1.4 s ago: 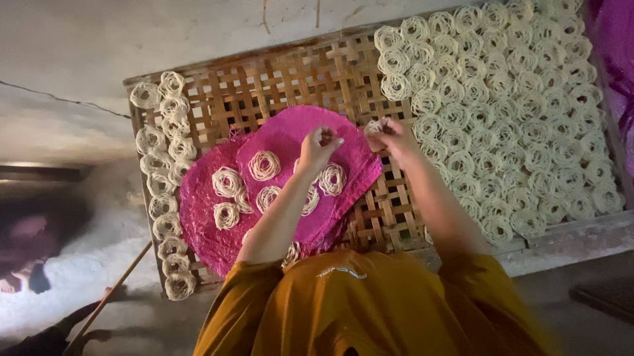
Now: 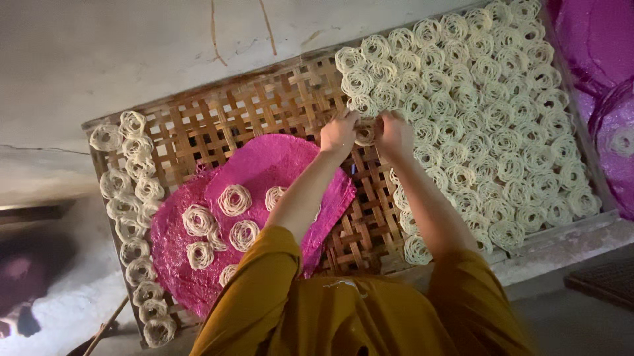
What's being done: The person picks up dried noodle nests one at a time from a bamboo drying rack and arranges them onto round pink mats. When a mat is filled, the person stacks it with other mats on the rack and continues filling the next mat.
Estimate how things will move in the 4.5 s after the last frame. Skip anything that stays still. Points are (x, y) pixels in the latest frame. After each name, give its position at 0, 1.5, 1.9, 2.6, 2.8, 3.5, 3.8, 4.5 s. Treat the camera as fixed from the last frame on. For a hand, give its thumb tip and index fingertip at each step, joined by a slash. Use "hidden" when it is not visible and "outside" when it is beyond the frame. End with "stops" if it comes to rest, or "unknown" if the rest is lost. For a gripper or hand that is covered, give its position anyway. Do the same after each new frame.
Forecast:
noodle nest: (276, 198) (371, 149) stops
noodle nest: hidden (287, 189) (290, 191) (378, 167) (378, 172) stops
noodle nest: (285, 225) (285, 225) (285, 225) (284, 214) (288, 216) (381, 189) stops
noodle nest: (235, 200) (235, 200) (235, 200) (235, 200) (235, 200) (235, 200) (240, 190) (314, 210)
left hand: (353, 128)/(357, 119) (288, 188)/(276, 166) (295, 182)/(292, 183) (278, 213)/(270, 197) (290, 215)/(285, 208) (234, 196)/(214, 189) (238, 180)/(220, 179) (316, 211)/(306, 199)
right hand: (377, 124)/(380, 116) (379, 133)/(379, 121) (368, 147)/(372, 137) (379, 163)/(386, 145) (377, 167)/(387, 152) (386, 185)/(391, 171) (385, 181)/(395, 170) (339, 196)/(322, 200)

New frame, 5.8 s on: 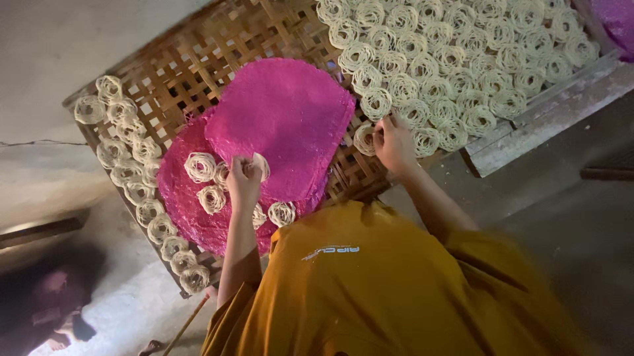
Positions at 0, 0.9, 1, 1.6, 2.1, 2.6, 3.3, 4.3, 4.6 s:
round pink mat: (280, 127) (280, 127) (280, 127) (279, 124) (320, 121) (498, 37) stops
noodle nest: (367, 139) (384, 127) stops
noodle nest: (257, 166) (286, 152) (318, 148) (393, 145) stops
noodle nest: hidden hidden hidden hidden (261, 137) (261, 137) (350, 150) (400, 165) (400, 165)
noodle nest: hidden hidden hidden hidden (273, 172) (273, 172) (273, 172) (312, 153) (316, 52)
left hand: (257, 169)/(253, 167) (288, 152)/(284, 151) (318, 154)/(314, 152) (323, 171)/(318, 144) (347, 166)/(343, 151) (262, 134)/(253, 121) (341, 172)/(334, 153) (328, 163)/(320, 150) (255, 139)/(234, 125)
right hand: (376, 134)/(379, 127) (376, 125)/(382, 115) (364, 147)/(360, 139) (392, 149)/(404, 130) (355, 109)/(345, 103) (559, 78)/(572, 80) (360, 147)/(352, 148) (328, 137)/(316, 145) (319, 46)/(326, 52)

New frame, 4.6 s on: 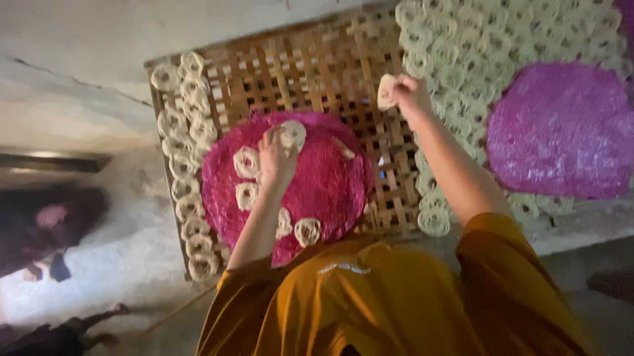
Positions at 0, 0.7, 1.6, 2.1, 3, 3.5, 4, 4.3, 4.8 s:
noodle nest: (387, 91) (382, 29) (384, 18) stops
noodle nest: (291, 134) (298, 139) (346, 103) (351, 110) (384, 44) stops
noodle nest: (288, 146) (296, 152) (337, 117) (347, 126) (322, 135) (333, 120) (348, 114) (356, 125) (359, 119)
left hand: (296, 146)/(281, 127) (299, 136)/(295, 131) (337, 124)/(344, 122) (341, 125)/(346, 129) (304, 139)/(320, 134) (315, 126)/(333, 119) (334, 125)/(325, 100) (335, 132)/(331, 117) (353, 133)/(350, 118)
right hand: (386, 83)/(390, 90) (387, 21)/(394, 3) (352, 106)/(352, 91) (356, 111)/(359, 109) (381, 56)/(374, 53) (366, 89)/(363, 90) (351, 121)/(344, 115) (361, 121)/(356, 121) (369, 127)/(364, 119)

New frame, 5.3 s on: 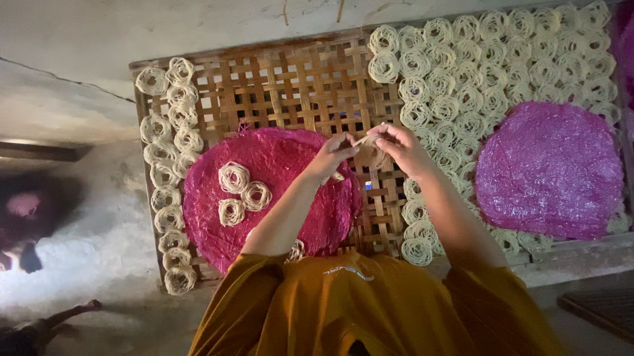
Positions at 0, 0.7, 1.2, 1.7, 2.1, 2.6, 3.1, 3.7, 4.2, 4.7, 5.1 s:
noodle nest: (369, 150) (384, 98) stops
noodle nest: (234, 177) (234, 177) (234, 177) (234, 177) (234, 177) (234, 177) (240, 172) (262, 160) (373, 120) (386, 116) (388, 117)
noodle nest: (231, 212) (231, 212) (231, 212) (231, 212) (231, 212) (231, 212) (231, 212) (231, 212) (231, 212) (230, 204) (298, 189)
left hand: (358, 148)/(355, 143) (366, 105)/(362, 95) (364, 101)/(365, 87) (371, 117)/(381, 95) (377, 116)/(384, 102) (239, 174)/(223, 165) (245, 160)/(231, 157) (274, 153)/(265, 141) (279, 176)/(269, 162) (256, 186)/(250, 182) (310, 181)/(299, 167)
right hand: (377, 142)/(371, 136) (394, 93)/(384, 80) (396, 95)/(392, 76) (397, 106)/(397, 96) (403, 105)/(406, 96) (348, 153)/(347, 151) (311, 171)/(307, 170) (305, 163)/(297, 160) (376, 111)/(376, 105) (396, 104)/(411, 81) (325, 173)/(316, 173)

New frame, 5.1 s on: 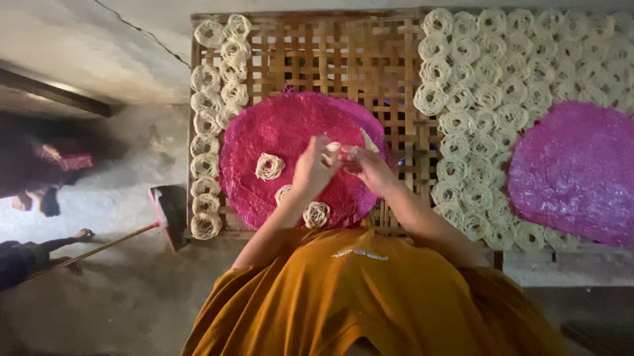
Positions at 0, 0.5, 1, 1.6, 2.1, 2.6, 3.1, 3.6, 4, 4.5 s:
round crimson mat: (297, 163) (297, 163) (297, 163) (297, 163) (297, 163) (297, 163) (297, 163) (297, 163) (297, 163) (271, 145)
noodle nest: (333, 152) (415, 126) (425, 124) (440, 124) stops
noodle nest: (269, 166) (269, 166) (272, 165) (409, 150) (437, 147) stops
noodle nest: (284, 195) (284, 195) (284, 195) (287, 198) (290, 200) (399, 169) (420, 166) stops
noodle nest: (316, 215) (316, 215) (316, 215) (316, 215) (316, 215) (316, 215) (319, 214) (401, 188) (421, 185) (421, 190)
left hand: (338, 156)/(329, 141) (269, 165)/(253, 152) (265, 164)/(262, 163) (312, 192)/(303, 172) (291, 197)/(286, 199) (321, 206)/(318, 177) (318, 208)/(318, 203) (355, 195)/(355, 178) (336, 188)/(333, 169) (278, 153)/(282, 150)
right hand: (354, 151)/(343, 152) (418, 123)/(417, 111) (430, 120)/(439, 103) (409, 150)/(408, 143) (399, 151)/(404, 140) (402, 165)/(402, 160) (415, 169)/(429, 155) (400, 188)/(405, 174) (413, 189)/(429, 171) (345, 176)/(347, 164)

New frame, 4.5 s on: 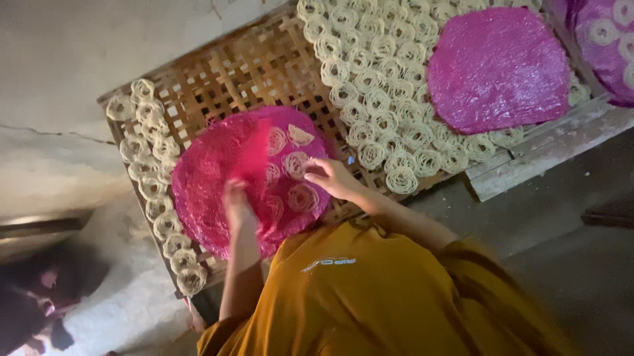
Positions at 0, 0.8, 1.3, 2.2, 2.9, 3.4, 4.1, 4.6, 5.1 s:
round crimson mat: (226, 180) (440, 52) (486, 79) stops
folded noodle nest: (299, 135) (299, 135) (305, 138) (326, 119) (329, 125) (323, 129) (329, 136) (373, 154) (375, 173)
left hand: (242, 185)/(245, 181) (305, 145)/(296, 130) (304, 146)/(305, 134) (322, 126)/(317, 123) (320, 133)/(320, 130) (306, 126)/(318, 126) (328, 134)/(335, 133) (345, 160)/(356, 147) (306, 164)/(308, 153)
right hand: (308, 176)/(306, 165) (492, 64)/(499, 62) (493, 102)/(516, 92) (331, 134)/(332, 127) (330, 134)/(330, 132) (336, 132)/(334, 123) (355, 133)/(355, 126) (382, 155)/(377, 151) (384, 172)/(385, 161)

